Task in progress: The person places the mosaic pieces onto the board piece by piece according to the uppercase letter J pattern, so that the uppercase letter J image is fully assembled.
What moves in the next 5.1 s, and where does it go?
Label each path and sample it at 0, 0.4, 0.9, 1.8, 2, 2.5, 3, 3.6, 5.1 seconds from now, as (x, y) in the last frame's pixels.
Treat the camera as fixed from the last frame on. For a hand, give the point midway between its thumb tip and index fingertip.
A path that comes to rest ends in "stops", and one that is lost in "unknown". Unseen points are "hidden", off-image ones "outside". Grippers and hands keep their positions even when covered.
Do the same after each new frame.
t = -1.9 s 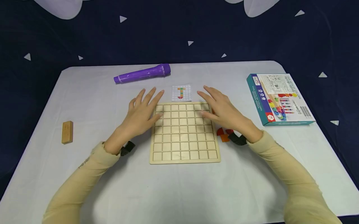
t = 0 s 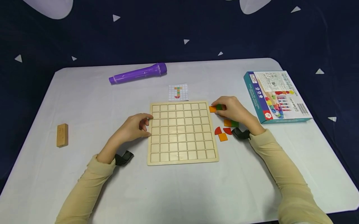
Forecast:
orange square tile: (213, 110) (213, 110) (213, 108) (195, 109) (191, 110) (179, 113) (175, 114) (173, 114) (172, 114)
right hand: (214, 109) (214, 110) (214, 109) (196, 109) (192, 110) (180, 112) (175, 114) (173, 114) (187, 107)

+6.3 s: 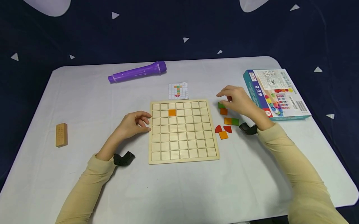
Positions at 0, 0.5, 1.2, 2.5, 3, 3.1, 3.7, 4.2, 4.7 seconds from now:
green square tile: (221, 105) (221, 105) (221, 105) (210, 103) (199, 107) (196, 107) (188, 111) (184, 112) (182, 112)
right hand: (219, 99) (223, 101) (223, 104) (212, 104) (200, 107) (197, 107) (189, 110) (185, 112) (182, 113)

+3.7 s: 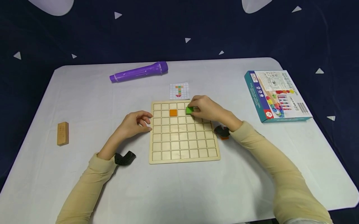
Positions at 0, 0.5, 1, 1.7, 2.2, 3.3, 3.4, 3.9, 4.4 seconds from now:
green square tile: (189, 111) (186, 112) (183, 113) stops
right hand: (190, 111) (186, 112) (183, 113) (180, 113) (187, 110) (217, 107) (219, 107) (225, 109) (227, 112)

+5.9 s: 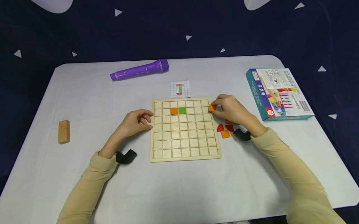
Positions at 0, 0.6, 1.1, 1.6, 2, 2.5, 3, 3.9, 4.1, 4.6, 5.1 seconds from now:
orange square tile: (211, 108) (198, 109) (193, 110) stops
right hand: (212, 109) (198, 109) (193, 111) (191, 112) (190, 111) (195, 109) (207, 106) (225, 107) (229, 109) (232, 115) (231, 120)

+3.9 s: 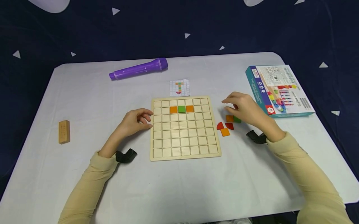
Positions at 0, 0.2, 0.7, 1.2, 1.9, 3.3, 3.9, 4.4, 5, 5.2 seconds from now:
orange square tile: (229, 119) (229, 119) (229, 119) (230, 119) (227, 116) (200, 113) (190, 114) (186, 116) (183, 116) (183, 116)
right hand: (224, 106) (228, 107) (231, 114) (231, 118) (228, 117) (200, 113) (190, 115) (186, 116) (184, 118) (183, 118)

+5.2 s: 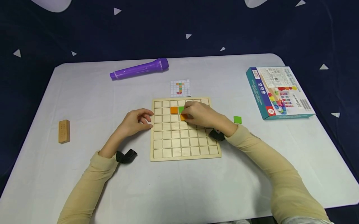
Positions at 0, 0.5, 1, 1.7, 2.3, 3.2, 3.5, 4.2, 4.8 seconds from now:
right hand: (184, 119) (183, 119) (183, 118) (205, 114) (228, 113) (239, 118) (239, 120) (238, 121) (236, 119)

